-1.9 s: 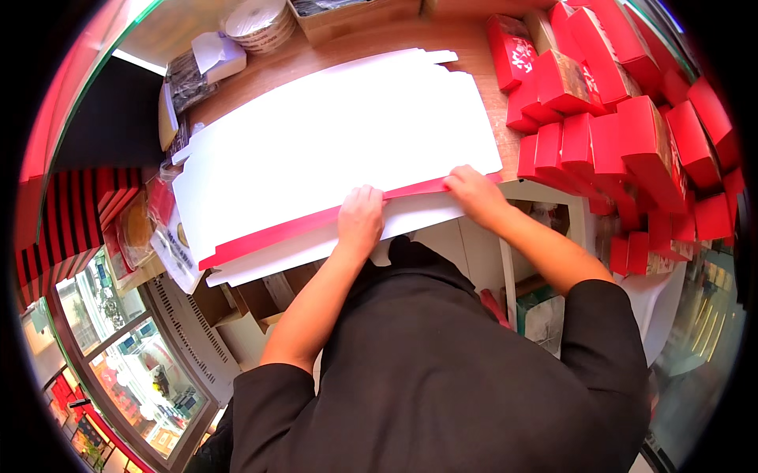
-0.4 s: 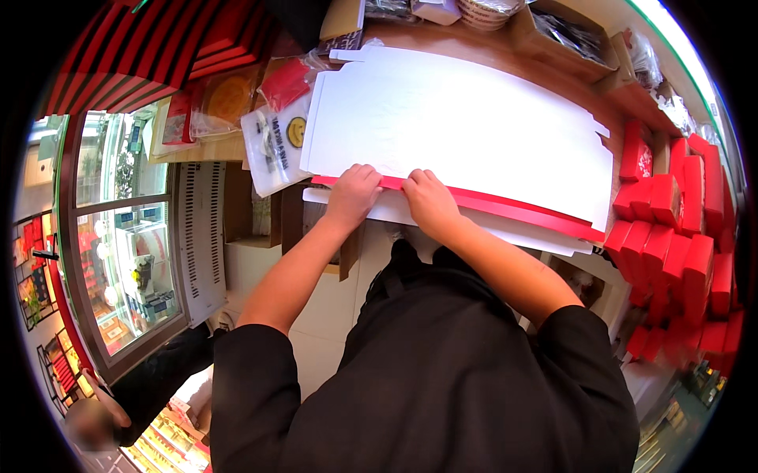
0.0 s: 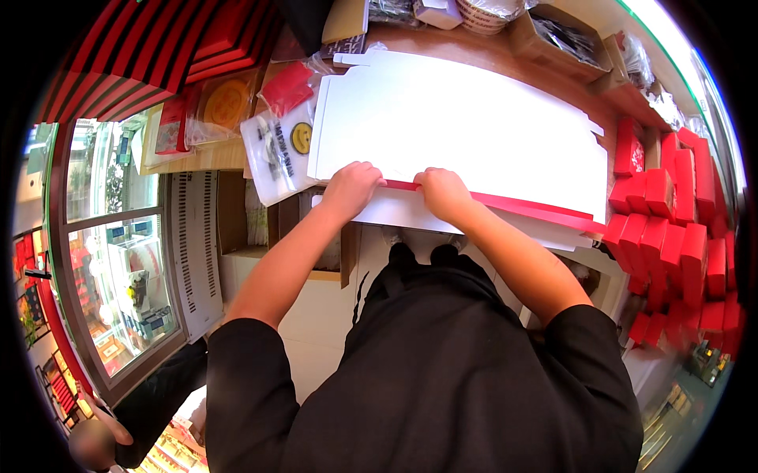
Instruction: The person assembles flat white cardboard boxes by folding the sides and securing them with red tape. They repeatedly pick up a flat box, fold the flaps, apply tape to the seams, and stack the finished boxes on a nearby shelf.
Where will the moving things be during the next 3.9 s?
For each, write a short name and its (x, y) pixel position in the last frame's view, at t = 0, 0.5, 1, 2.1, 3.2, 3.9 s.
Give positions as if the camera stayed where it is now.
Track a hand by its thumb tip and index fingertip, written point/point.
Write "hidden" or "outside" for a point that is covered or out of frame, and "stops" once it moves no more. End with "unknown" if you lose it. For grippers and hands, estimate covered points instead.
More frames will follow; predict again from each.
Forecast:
flat white cardboard box blank with red flaps: (459, 130) (466, 133) (469, 135) (494, 138) (502, 141) (486, 137)
left hand: (381, 184)/(375, 181) (409, 187)/(404, 180) (412, 187)/(400, 180) (458, 192)/(448, 186) (451, 191)/(449, 157) (460, 191)/(446, 156)
right hand: (424, 189)/(422, 187) (425, 185)/(426, 184) (468, 194)/(475, 196) (534, 213)/(539, 214) (551, 214)/(575, 198) (464, 192)/(481, 160)

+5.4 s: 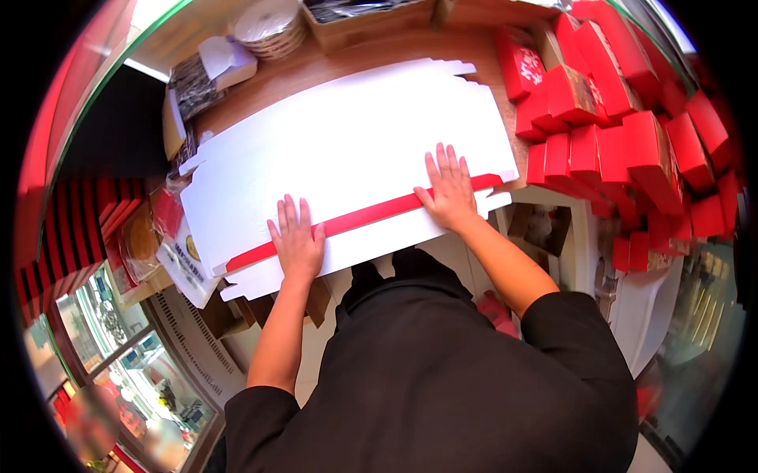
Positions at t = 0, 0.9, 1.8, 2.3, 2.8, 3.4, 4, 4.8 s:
flat white cardboard box blank with red flaps: (346, 147) (341, 146) (316, 135) (289, 161) (283, 169) (281, 160) (282, 164) (277, 158)
left hand: (320, 226)/(300, 200) (335, 235)/(328, 211) (341, 233)/(358, 213) (328, 285)/(327, 269) (310, 283)/(310, 278) (310, 270)/(308, 256) (309, 280)/(309, 261) (292, 265)/(287, 267)
right hand: (417, 187)/(430, 151) (491, 127)/(500, 117) (423, 242)/(416, 236) (363, 263)/(358, 269) (371, 252)/(363, 246) (348, 254)/(342, 243) (344, 260)/(336, 251) (352, 228)/(348, 228)

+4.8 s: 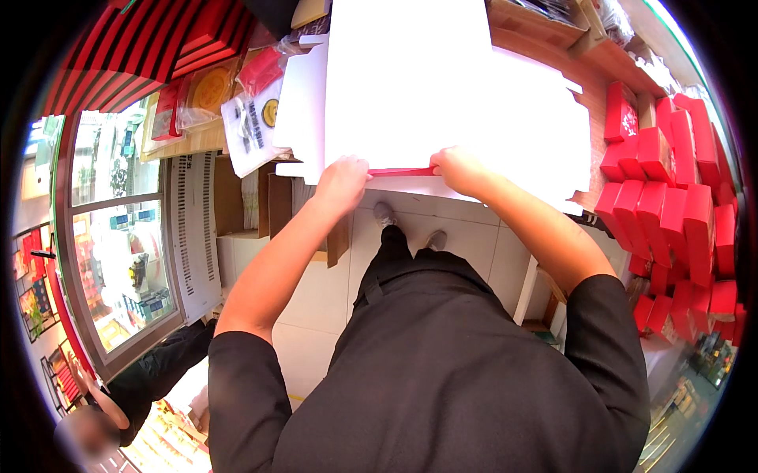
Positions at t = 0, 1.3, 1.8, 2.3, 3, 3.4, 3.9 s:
flat white cardboard box blank with red flaps: (409, 73) (409, 56) (407, 54) (481, 62) (477, 94) (468, 86) (469, 81)
left hand: (364, 176)/(358, 176) (382, 166)/(373, 176) (388, 177)/(379, 162) (347, 166)/(355, 150) (388, 155)/(391, 141) (391, 151)/(395, 140) (368, 137)/(376, 135)
right hand: (440, 170)/(435, 169) (440, 160)/(450, 172) (483, 60)/(488, 63) (569, 118)/(557, 108) (476, 170)/(473, 170) (440, 154)/(435, 145) (451, 151)/(446, 145)

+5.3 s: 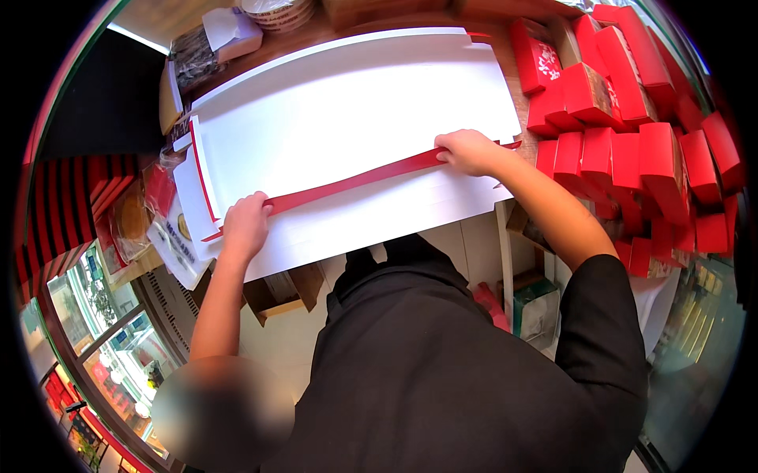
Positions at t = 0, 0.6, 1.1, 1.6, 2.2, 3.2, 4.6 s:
flat white cardboard box blank with red flaps: (349, 116) (352, 110) (357, 107) (343, 114) (329, 112) (338, 114) (317, 116)
left hand: (271, 209)/(265, 205) (334, 178)/(320, 170) (356, 177)/(334, 168) (298, 193)/(276, 198) (280, 196)/(254, 167) (278, 197)/(256, 169) (266, 216)/(265, 210)
right hand: (441, 156)/(443, 153) (424, 153)/(434, 140) (423, 153)/(433, 157) (468, 136)/(480, 148) (475, 134)/(487, 145) (456, 138)/(465, 150) (305, 201)/(301, 197)

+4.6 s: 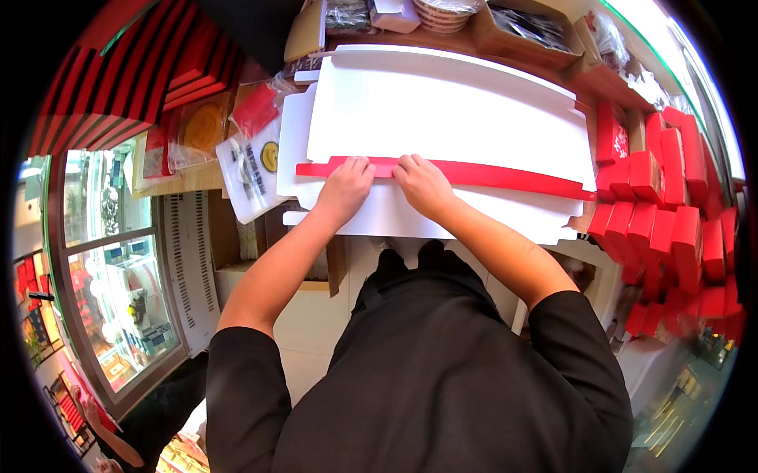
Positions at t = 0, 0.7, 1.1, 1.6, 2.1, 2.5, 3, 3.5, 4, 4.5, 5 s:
flat white cardboard box blank with red flaps: (448, 114) (447, 116) (449, 118) (453, 121) (465, 123) (468, 122) (481, 124) (481, 125) (459, 125) (448, 117) (448, 120)
left hand: (361, 180)/(364, 173) (362, 173)/(362, 172) (382, 174)/(375, 170) (423, 177)/(413, 174) (449, 178)/(439, 175) (473, 183)/(462, 179) (498, 184)/(490, 180) (503, 184)/(496, 183) (422, 173)/(409, 175) (378, 174)/(362, 171) (378, 165)/(369, 134)
right hand: (404, 181)/(402, 176) (402, 180)/(399, 176) (437, 184)/(433, 177) (470, 186)/(466, 181) (500, 190)/(496, 183) (521, 195)/(521, 190) (550, 203)/(550, 199) (528, 193)/(532, 193) (517, 194)/(522, 188) (443, 177)/(450, 179) (442, 171)/(447, 173)

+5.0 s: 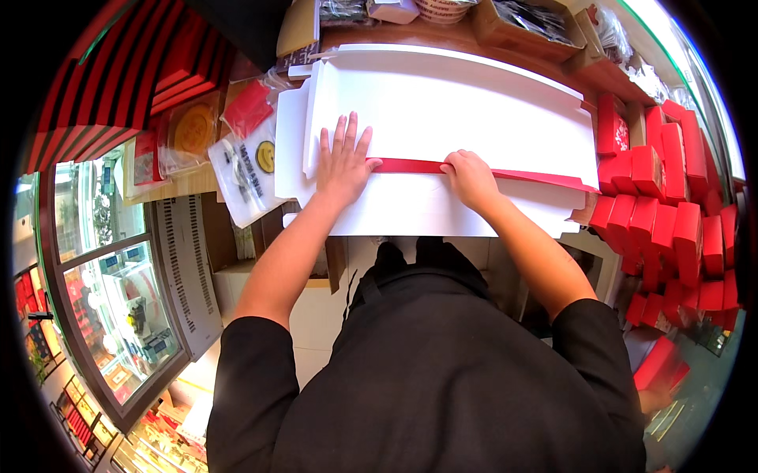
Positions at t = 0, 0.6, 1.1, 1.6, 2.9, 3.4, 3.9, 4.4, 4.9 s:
flat white cardboard box blank with red flaps: (450, 114) (458, 118) (474, 124) (479, 126) (461, 127) (463, 125) (445, 126) (434, 123) (440, 120)
left hand: (379, 161)/(368, 129) (422, 162)/(408, 131) (466, 185)/(467, 175) (482, 181)/(474, 173) (476, 181)/(468, 148) (476, 182)/(469, 149) (394, 164)/(382, 133) (365, 163)/(354, 133) (282, 148)/(293, 141)
right hand: (445, 166)/(449, 167) (466, 172)/(469, 171) (487, 183)/(491, 181) (523, 193)/(526, 191) (531, 180)/(545, 157) (530, 162)/(522, 174) (557, 167)/(549, 177) (564, 167)/(553, 173) (585, 175)/(574, 167)

